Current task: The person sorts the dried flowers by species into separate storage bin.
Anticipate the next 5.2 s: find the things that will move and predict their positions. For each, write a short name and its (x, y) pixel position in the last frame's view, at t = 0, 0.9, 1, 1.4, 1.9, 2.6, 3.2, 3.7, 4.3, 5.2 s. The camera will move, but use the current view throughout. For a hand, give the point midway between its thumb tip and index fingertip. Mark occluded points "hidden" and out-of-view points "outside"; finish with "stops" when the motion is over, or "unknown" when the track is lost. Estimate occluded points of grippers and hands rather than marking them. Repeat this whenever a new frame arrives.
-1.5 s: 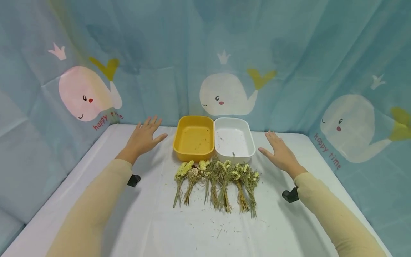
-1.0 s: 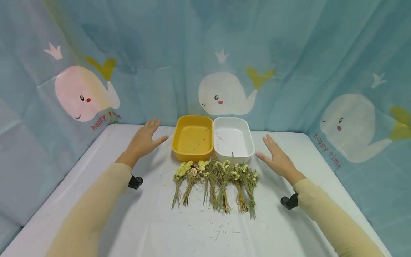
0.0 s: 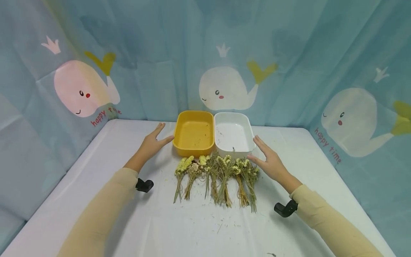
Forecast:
yellow dried flower bunch: (225, 176) (225, 176) (225, 176) (225, 176) (225, 176) (225, 176) (223, 177) (223, 177) (222, 175) (228, 166)
left hand: (164, 129) (168, 136) (168, 136) (168, 137) stops
right hand: (248, 147) (235, 164) (234, 166) (229, 172) (225, 177) (222, 179) (219, 179) (219, 179) (219, 182) (224, 172)

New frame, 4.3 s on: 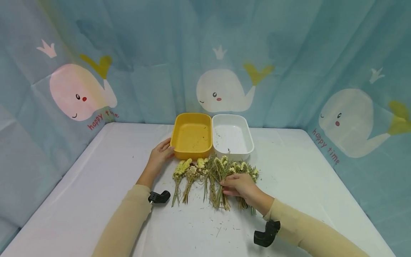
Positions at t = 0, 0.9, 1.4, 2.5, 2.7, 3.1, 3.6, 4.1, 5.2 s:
yellow dried flower bunch: (220, 178) (227, 168) (228, 152) (227, 132) (227, 131) (227, 127) (225, 129) (224, 135) (224, 140)
right hand: (217, 184) (222, 174) (224, 156) (224, 135) (224, 132) (225, 127) (222, 129) (221, 137) (221, 141)

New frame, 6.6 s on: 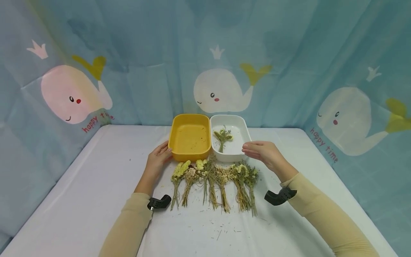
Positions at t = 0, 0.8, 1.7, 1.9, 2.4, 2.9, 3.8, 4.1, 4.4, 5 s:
yellow dried flower bunch: (243, 181) (243, 181) (243, 181) (243, 181) (243, 181) (242, 182) (243, 175) (243, 168) (241, 158) (236, 143)
right hand: (241, 146) (244, 166) (246, 181) (243, 182) (241, 184) (238, 186) (241, 179) (240, 172) (238, 162) (234, 146)

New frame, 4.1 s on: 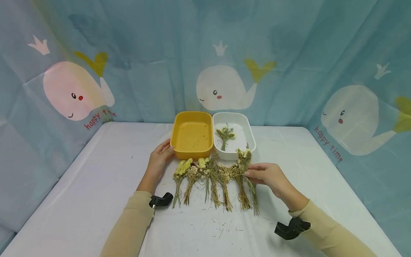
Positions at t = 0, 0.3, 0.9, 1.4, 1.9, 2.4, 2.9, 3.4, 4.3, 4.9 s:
yellow dried flower bunch: (245, 167) (244, 157) (238, 142) (233, 137) (228, 133) (225, 132) (223, 135) stops
right hand: (243, 171) (241, 160) (236, 145) (231, 137) (225, 134) (220, 132) (217, 136) (217, 138) (222, 136) (239, 141)

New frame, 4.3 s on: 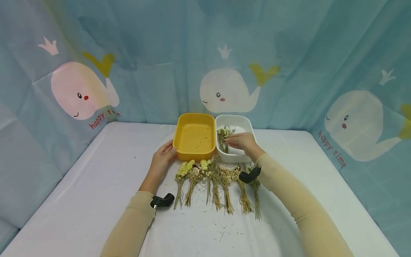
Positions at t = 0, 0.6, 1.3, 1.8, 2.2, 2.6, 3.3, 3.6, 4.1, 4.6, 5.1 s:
yellow dried flower bunch: (256, 189) (256, 189) (256, 189) (256, 189) (256, 189) (256, 189) (255, 187) (253, 186) (252, 185) (258, 182) (266, 164)
right hand: (224, 138) (241, 143) (254, 163) (256, 171) (260, 178) (259, 187) (251, 192) (250, 191) (251, 189) (257, 186) (265, 167)

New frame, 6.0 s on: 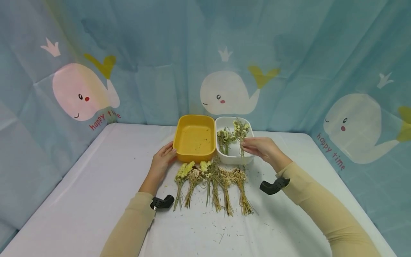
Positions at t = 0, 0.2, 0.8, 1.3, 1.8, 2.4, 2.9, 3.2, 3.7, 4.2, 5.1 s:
yellow dried flower bunch: (241, 139) (240, 137) (235, 136) (232, 137) (230, 139) stops
right hand: (240, 141) (239, 139) (235, 135) (230, 137) (228, 141) (227, 144) (230, 143) (233, 141) (243, 153) (245, 169) (242, 189)

